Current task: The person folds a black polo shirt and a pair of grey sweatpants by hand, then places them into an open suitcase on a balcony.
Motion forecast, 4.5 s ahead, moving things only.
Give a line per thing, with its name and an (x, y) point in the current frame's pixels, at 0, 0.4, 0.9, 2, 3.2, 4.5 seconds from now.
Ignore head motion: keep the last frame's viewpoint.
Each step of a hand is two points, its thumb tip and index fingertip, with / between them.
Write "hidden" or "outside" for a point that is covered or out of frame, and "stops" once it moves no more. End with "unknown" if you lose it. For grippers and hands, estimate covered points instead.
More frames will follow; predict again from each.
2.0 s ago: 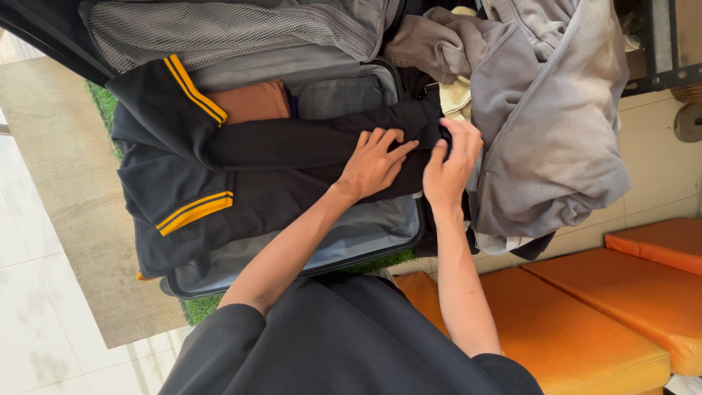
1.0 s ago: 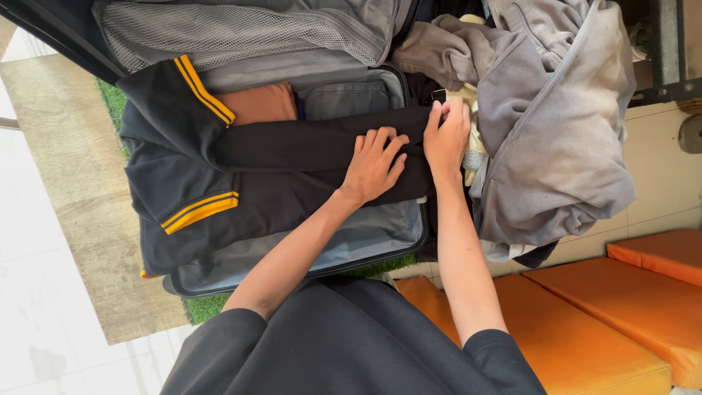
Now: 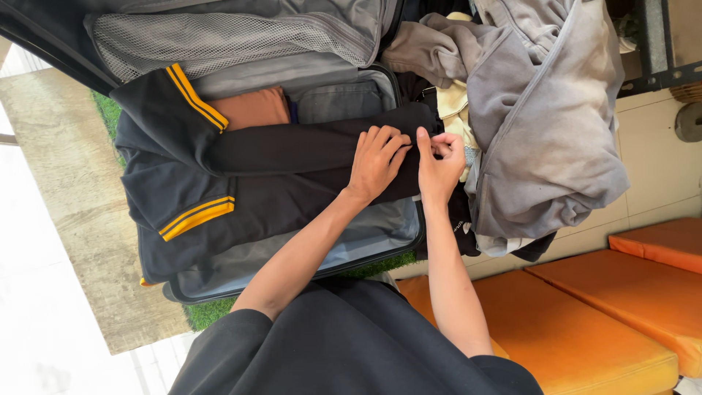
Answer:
black polo shirt with yellow trim: (269, 174) (267, 174) (271, 176) (258, 174) (241, 180) (268, 178)
left hand: (405, 149)/(407, 140) (403, 154)/(405, 147) (396, 165)/(399, 153) (154, 195)/(170, 174) (118, 187)/(113, 189) (120, 181)/(122, 186)
right hand: (420, 131)/(433, 141) (422, 132)/(449, 137) (424, 141)/(436, 137) (179, 141)/(184, 133) (239, 222)/(219, 232) (284, 181)/(295, 157)

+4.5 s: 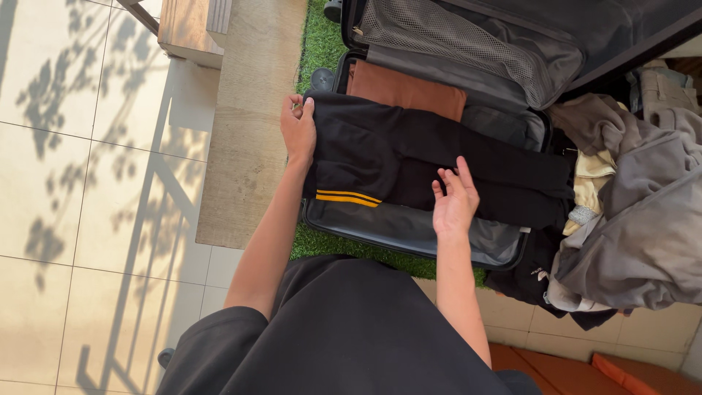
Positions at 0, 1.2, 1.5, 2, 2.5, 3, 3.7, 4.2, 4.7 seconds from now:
left hand: (310, 100)/(306, 105) (325, 164)/(321, 147) (318, 169)/(321, 155) (304, 184)/(325, 167) (315, 179)/(322, 168) (326, 157)/(320, 153) (334, 117)/(322, 130) (328, 112)/(321, 118) (331, 111)/(308, 101)
right hand: (449, 173)/(459, 157) (383, 188)/(399, 165) (379, 198)/(377, 186) (385, 206)/(376, 180) (387, 175)/(389, 195) (389, 162)/(398, 163) (385, 137)/(392, 139) (389, 119)/(395, 124) (395, 116)/(409, 106)

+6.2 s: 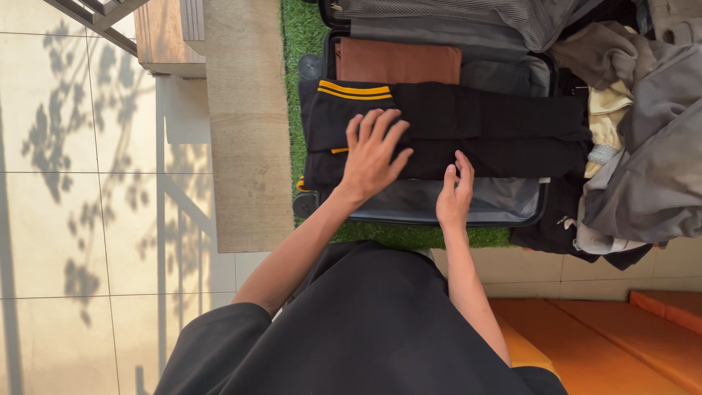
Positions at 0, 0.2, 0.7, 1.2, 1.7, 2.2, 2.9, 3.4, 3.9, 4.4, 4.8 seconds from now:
black polo shirt with yellow trim: (433, 134) (434, 135) (414, 138) (430, 137) (421, 135) (425, 130) (423, 131) (421, 133) (431, 129) stops
left hand: (406, 152)/(403, 124) (443, 167)/(450, 141) (487, 147)/(498, 131) (525, 145)/(535, 131) (522, 138)/(536, 114) (550, 108)/(555, 86) (555, 137)/(585, 114) (558, 142)/(583, 118) (562, 144)/(592, 123) (559, 145)/(586, 125) (565, 143)/(592, 122)
right hand: (452, 166)/(456, 151) (474, 168)/(465, 154) (528, 168)/(498, 157) (588, 132)/(537, 120) (548, 114)/(542, 109) (580, 138)/(550, 118) (560, 114)/(545, 103) (554, 113)/(560, 110) (557, 110)/(565, 100) (550, 113)/(552, 101) (553, 111)/(555, 105)

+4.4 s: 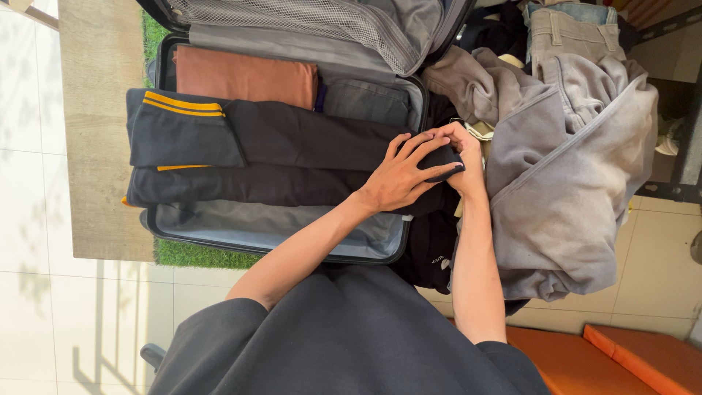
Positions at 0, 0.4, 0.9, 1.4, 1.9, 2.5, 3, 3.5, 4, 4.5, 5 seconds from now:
black polo shirt with yellow trim: (291, 158) (290, 159) (291, 160) (286, 159) (283, 159) (275, 162) (245, 158) (253, 158) (256, 157) (243, 158) (240, 159)
left hand: (434, 185)/(456, 166) (436, 185)/(458, 166) (436, 183)/(458, 162) (435, 189)/(449, 161) (442, 226)/(449, 207) (400, 175)/(400, 146) (334, 156)/(333, 134) (326, 151)/(334, 133) (343, 174)/(330, 132) (336, 151)/(332, 134) (326, 156)/(307, 129)
right hand: (432, 147)/(433, 135) (435, 145)/(435, 139) (437, 144)/(433, 131) (451, 143)/(447, 120) (424, 149)/(432, 133) (408, 140)/(422, 124) (360, 158)/(361, 135) (351, 193)/(390, 158) (381, 165)/(387, 160) (341, 188)/(336, 167) (346, 192)/(362, 185)

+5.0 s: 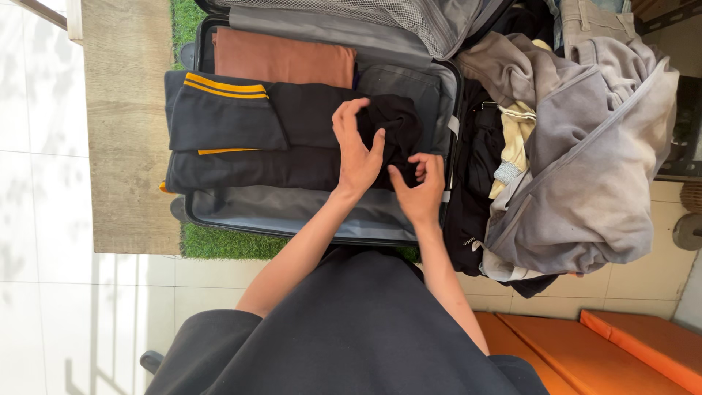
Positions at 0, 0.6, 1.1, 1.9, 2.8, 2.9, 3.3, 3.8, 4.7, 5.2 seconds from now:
black polo shirt with yellow trim: (293, 136) (290, 135) (291, 131) (291, 129) (291, 130) (291, 131) (294, 134) (293, 135) (254, 126) (255, 126)
left hand: (380, 132)/(367, 103) (372, 119)/(389, 107) (368, 74)/(371, 72) (381, 140)/(374, 117) (391, 138)/(388, 128) (389, 136)/(386, 132) (379, 137)/(375, 131) (360, 145)/(353, 140) (312, 147)/(303, 125) (307, 176)/(287, 133)
right hand: (392, 170)/(410, 162) (388, 183)/(399, 180) (391, 195)/(397, 195) (387, 117)/(399, 122) (384, 106)/(397, 111) (386, 100)/(401, 104) (410, 124)/(424, 121) (393, 126)/(402, 122) (316, 80)/(321, 68) (300, 56)/(314, 60)

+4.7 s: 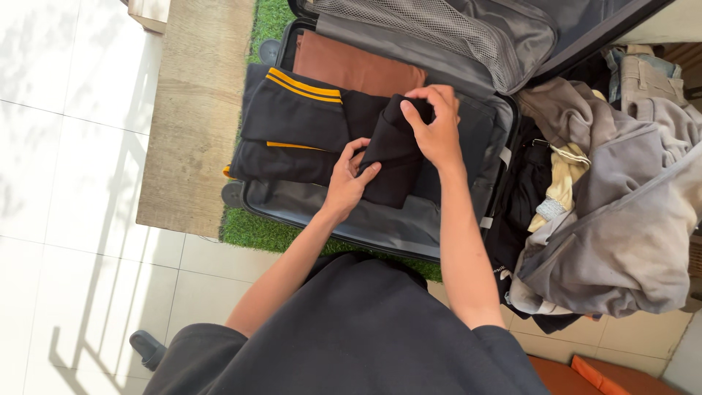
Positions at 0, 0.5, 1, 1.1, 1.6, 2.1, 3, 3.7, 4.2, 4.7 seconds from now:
left hand: (380, 165)/(373, 142) (371, 192)/(356, 148) (410, 130)/(405, 95) (425, 116)/(427, 87) (432, 95)/(427, 90) (433, 80)/(426, 84) (360, 179)/(344, 185) (356, 189)/(338, 197) (373, 154)/(376, 137) (356, 136)/(353, 118)
right hand: (404, 105)/(411, 95) (387, 78)/(397, 84) (436, 110)/(446, 95) (430, 131)/(446, 116) (407, 188)/(402, 193) (402, 199)/(393, 216) (391, 101)/(399, 85) (378, 71)/(384, 72) (412, 141)/(420, 135) (395, 139)/(392, 126)

